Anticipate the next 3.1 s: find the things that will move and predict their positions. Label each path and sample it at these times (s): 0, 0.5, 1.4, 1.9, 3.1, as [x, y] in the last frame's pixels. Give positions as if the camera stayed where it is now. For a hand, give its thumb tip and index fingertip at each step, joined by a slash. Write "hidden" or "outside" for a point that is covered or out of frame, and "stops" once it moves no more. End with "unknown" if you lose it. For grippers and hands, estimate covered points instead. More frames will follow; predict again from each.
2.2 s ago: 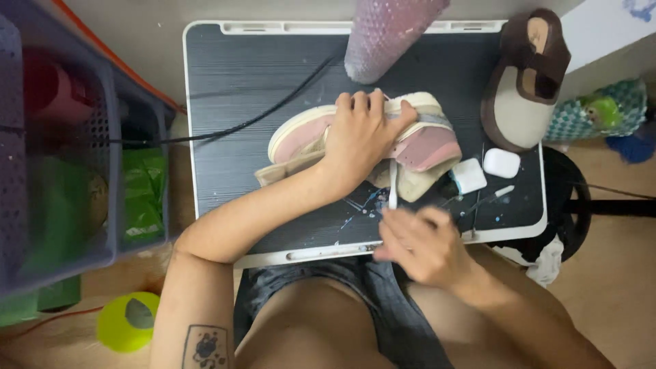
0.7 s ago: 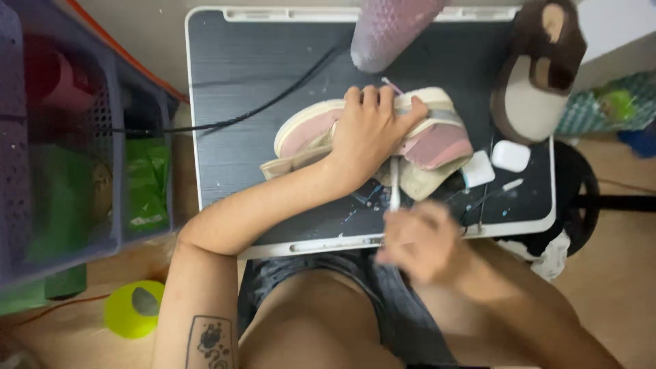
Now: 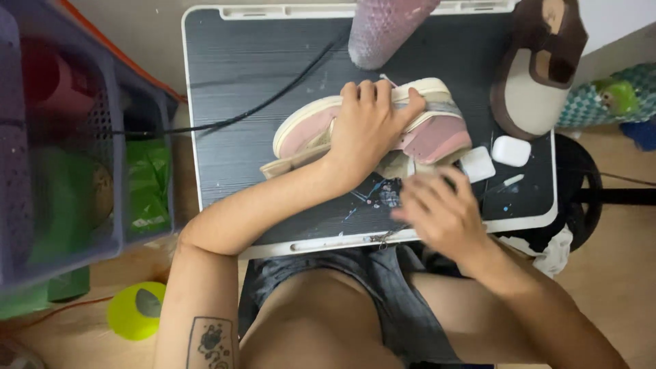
pink and cream sneaker: [375, 131] [374, 133] [375, 136] [375, 136] [409, 218]
white toothbrush: [411, 170] [399, 192] [399, 183] [400, 177] [504, 207]
left hand: [397, 100]/[412, 89] [398, 104]/[410, 90] [396, 104]/[410, 92] [396, 106]/[410, 94] [150, 266]/[208, 250]
right hand: [386, 212]/[402, 200] [379, 232]/[388, 216] [381, 222]/[392, 207] [383, 226]/[392, 214] [497, 243]/[500, 234]

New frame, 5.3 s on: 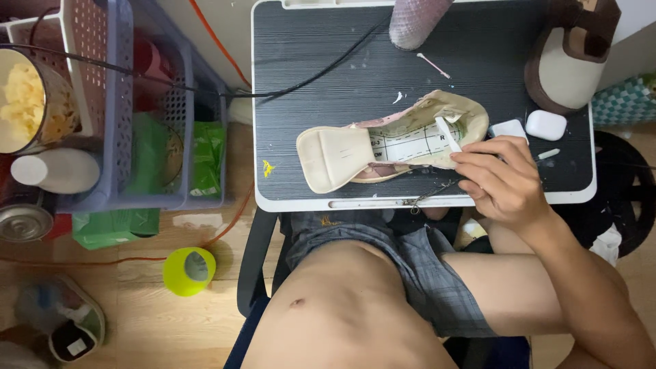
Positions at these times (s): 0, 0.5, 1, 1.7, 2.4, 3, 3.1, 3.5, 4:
white toothbrush: [455, 149] [451, 147] [450, 148] [454, 139] [420, 68] hidden hidden hidden hidden
light blue plastic water dipper: hidden hidden [144, 89] [290, 38] [273, 13] stops
green foot-shaped scrub brush: hidden hidden [162, 104] [284, 54] [275, 36] [276, 44] [273, 43] [252, 43] [258, 38]
right hand: [454, 176]/[455, 167] [450, 177]/[451, 167] [451, 179]/[450, 171] [456, 175]/[450, 161] [451, 98]/[435, 80] [304, 41]/[309, 42] [290, 54]/[300, 58] [255, 56]/[267, 71] [281, 47]/[280, 43]

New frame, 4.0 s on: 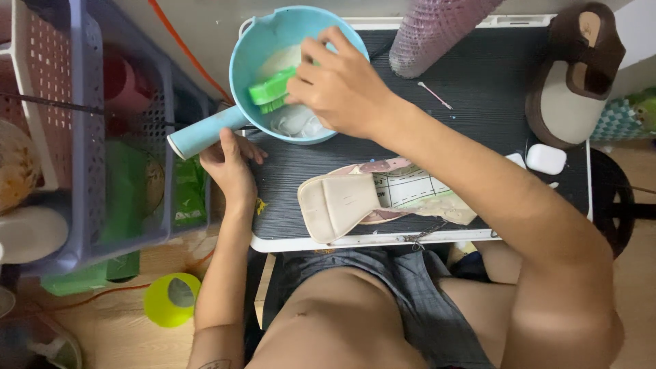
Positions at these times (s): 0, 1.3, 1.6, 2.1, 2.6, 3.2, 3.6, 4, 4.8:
white toothbrush: hidden [270, 85] [282, 86] [301, 87] [315, 68] [335, 40] [364, 35] [340, 51] [295, 79]
green foot-shaped scrub brush: [274, 88] [286, 115] [291, 105] [287, 102] [294, 98] [299, 99] [299, 99] [305, 127] [301, 100]
left hand: [225, 128]/[239, 145] [225, 128]/[239, 145] [225, 129]/[239, 146] [225, 127]/[239, 143] [224, 127]/[238, 143] [223, 130]/[239, 144] [222, 129]/[249, 156] [223, 129]/[244, 148] [223, 128]/[245, 147]
right hand: [300, 97]/[299, 93] [260, 68]/[276, 83] [268, 43]/[282, 46] [285, 60]/[301, 80] [296, 50]/[305, 65] [344, 2]/[328, 28] [344, 29]/[341, 45] [272, 98]/[282, 94] [291, 58]/[296, 79]

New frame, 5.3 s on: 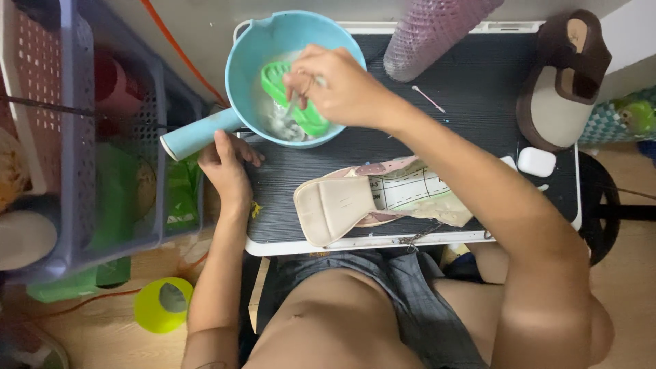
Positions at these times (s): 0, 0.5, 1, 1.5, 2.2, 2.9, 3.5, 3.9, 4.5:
pink and cream sneaker: [386, 197] [386, 197] [386, 197] [386, 197] [412, 200] [412, 197] [421, 157] [424, 152] [423, 151]
white toothbrush: [294, 101] [332, 62] [356, 63] [433, 46] [528, 173] [497, 201] [461, 205] [453, 200] [444, 215]
left hand: [217, 131]/[238, 149] [213, 134]/[235, 151] [253, 142]/[270, 145] [344, 200]/[339, 161] [368, 189]/[366, 162] [363, 169]/[363, 151] [387, 126]/[382, 122] [384, 138]/[390, 116] [383, 145]/[396, 117]
right hand: [285, 84]/[296, 103] [336, 46]/[337, 52] [367, 54]/[364, 56] [528, 30]/[518, 23] [608, 139]/[569, 156] [520, 195]/[502, 196] [460, 226]/[462, 212] [452, 224]/[447, 215] [429, 238]/[432, 237]

